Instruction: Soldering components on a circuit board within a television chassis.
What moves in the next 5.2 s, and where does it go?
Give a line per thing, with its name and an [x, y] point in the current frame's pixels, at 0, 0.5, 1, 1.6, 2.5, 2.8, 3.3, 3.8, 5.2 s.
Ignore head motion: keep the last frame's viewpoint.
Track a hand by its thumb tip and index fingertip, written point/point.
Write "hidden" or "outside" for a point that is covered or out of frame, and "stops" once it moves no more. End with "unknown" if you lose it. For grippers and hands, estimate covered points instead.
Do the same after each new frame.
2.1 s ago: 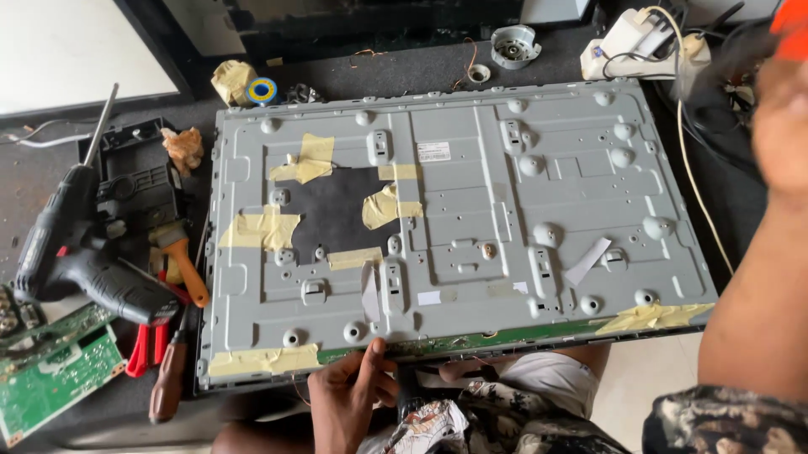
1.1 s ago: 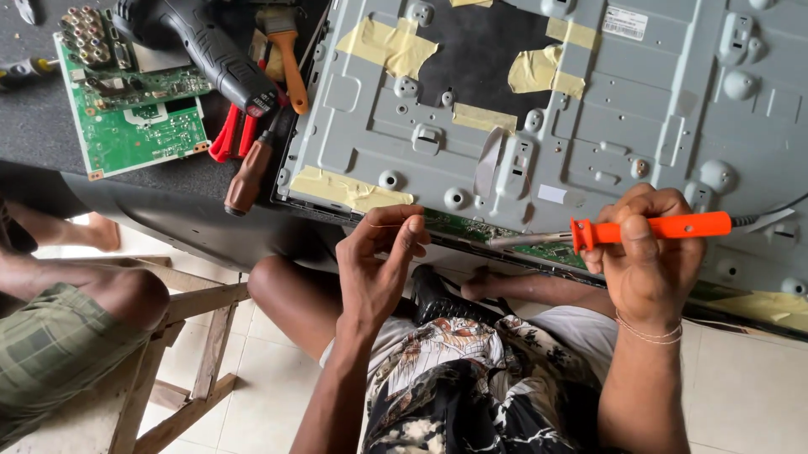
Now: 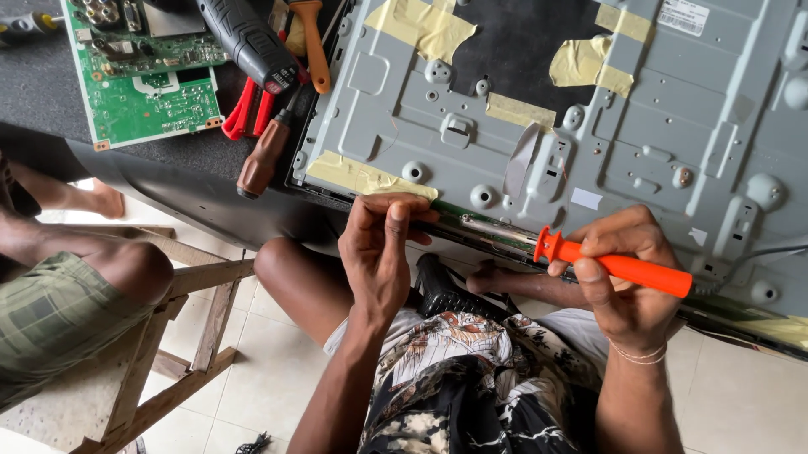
orange soldering iron: [571, 253] [566, 256] [566, 255] [563, 257] [564, 263] [565, 260] [564, 256] [562, 261] [551, 281]
thin copper wire: hidden [390, 189] [392, 182] [392, 180] [369, 181] [371, 181] [370, 183] [369, 182] [383, 180]
left hand: [395, 204]/[417, 204] [392, 203]/[408, 210] [392, 203]/[408, 213] [394, 206]/[406, 216] [398, 213]/[407, 227] [400, 213]/[406, 227] stops
right hand: [590, 262]/[594, 252] [585, 266]/[592, 260] [582, 266]/[589, 261] [580, 269]/[587, 261] [578, 275]/[589, 268] [577, 271]/[587, 266] [577, 268]/[590, 259] [572, 273]/[589, 265] [550, 296]/[580, 291]

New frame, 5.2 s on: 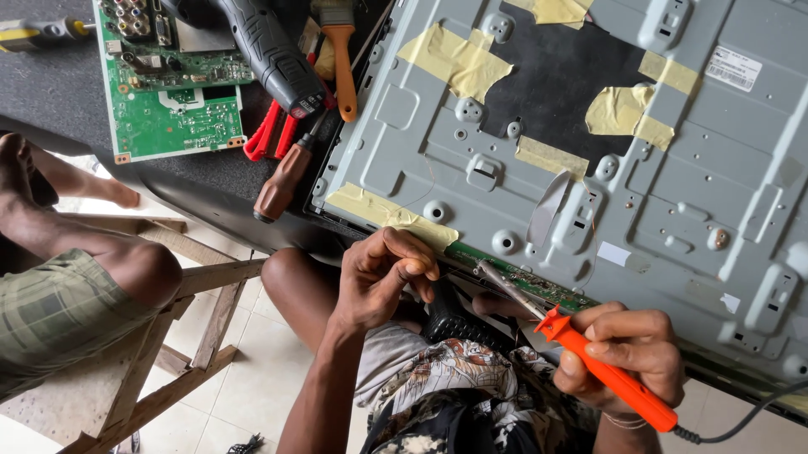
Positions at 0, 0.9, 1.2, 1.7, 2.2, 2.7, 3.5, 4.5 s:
orange soldering iron: [571, 339] [543, 360] [536, 360] [535, 360] [537, 358] [538, 358] [539, 357] [545, 354]
right hand: [569, 356]/[602, 354] [539, 379]/[568, 380] [533, 378]/[562, 381] [530, 376]/[555, 380] [532, 374]/[559, 377] [533, 374]/[564, 375] [536, 373]/[565, 375] [542, 370]/[569, 372]

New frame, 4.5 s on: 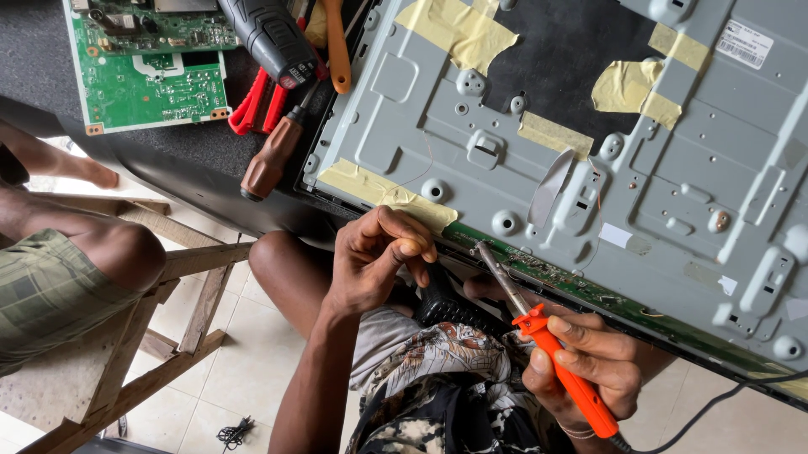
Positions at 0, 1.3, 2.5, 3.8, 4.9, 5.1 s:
orange soldering iron: [544, 338] [542, 347] [531, 338] stops
right hand: [541, 354]/[568, 356] [534, 363]/[553, 370] [527, 371]/[532, 375] [520, 359]/[525, 371] [522, 357]/[524, 367] [524, 352]/[526, 365]

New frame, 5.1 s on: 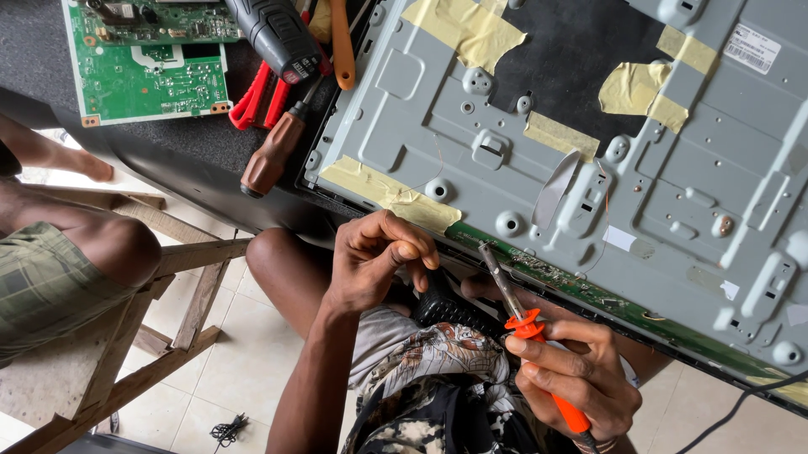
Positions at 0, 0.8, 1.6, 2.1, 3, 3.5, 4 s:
right hand: [526, 353]/[528, 367] [535, 363]/[536, 375] [524, 360]/[524, 367] [524, 367]/[526, 374] [527, 362]/[527, 380] [528, 362]/[535, 382] [528, 362]/[536, 386]

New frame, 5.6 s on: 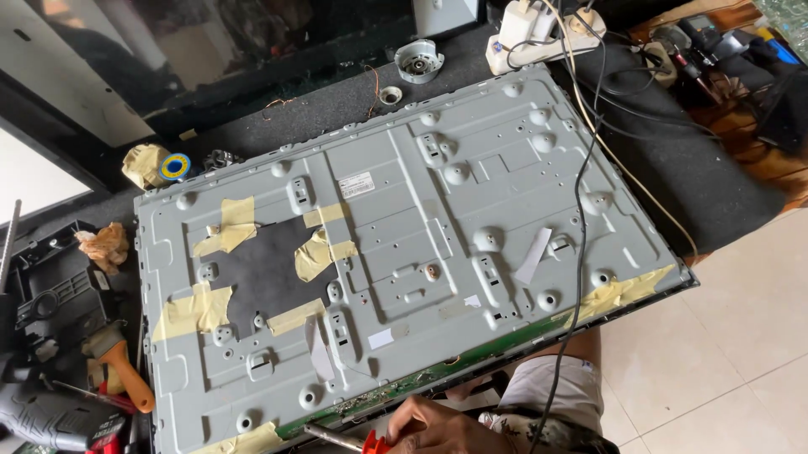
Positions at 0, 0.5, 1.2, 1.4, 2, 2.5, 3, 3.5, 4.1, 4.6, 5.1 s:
orange soldering iron: [376, 445] outside [414, 443] [440, 421] [430, 416] [394, 429] [390, 438] outside outside [413, 428] [409, 435]
right hand: outside/[394, 448] outside outside [460, 433]/[466, 426] [452, 431]/[454, 419] [414, 446]/[418, 447] outside outside outside [432, 444]/[434, 423] outside/[438, 430]

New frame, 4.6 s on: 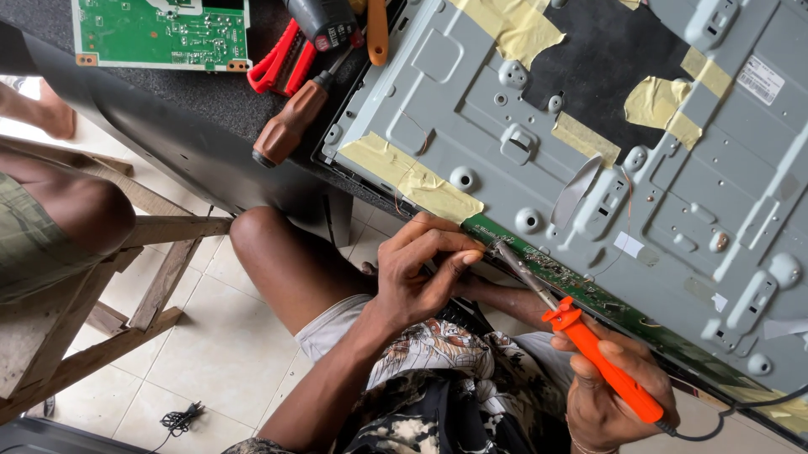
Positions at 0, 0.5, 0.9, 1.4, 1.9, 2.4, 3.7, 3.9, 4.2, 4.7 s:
orange soldering iron: [574, 329] [579, 334] [572, 339] [557, 343] [552, 342] [571, 337] [574, 336] [574, 336] [574, 335] [601, 354]
thin copper wire: [399, 207] [405, 206] [406, 210] [444, 206] stops
right hand: [586, 358]/[608, 348] [587, 363]/[624, 362] [571, 362]/[615, 366] [544, 351]/[583, 356] [539, 349]/[578, 353] [559, 348]/[593, 341] [565, 342]/[600, 339] [565, 342]/[601, 339] [565, 342]/[602, 339] [607, 369]/[638, 362]

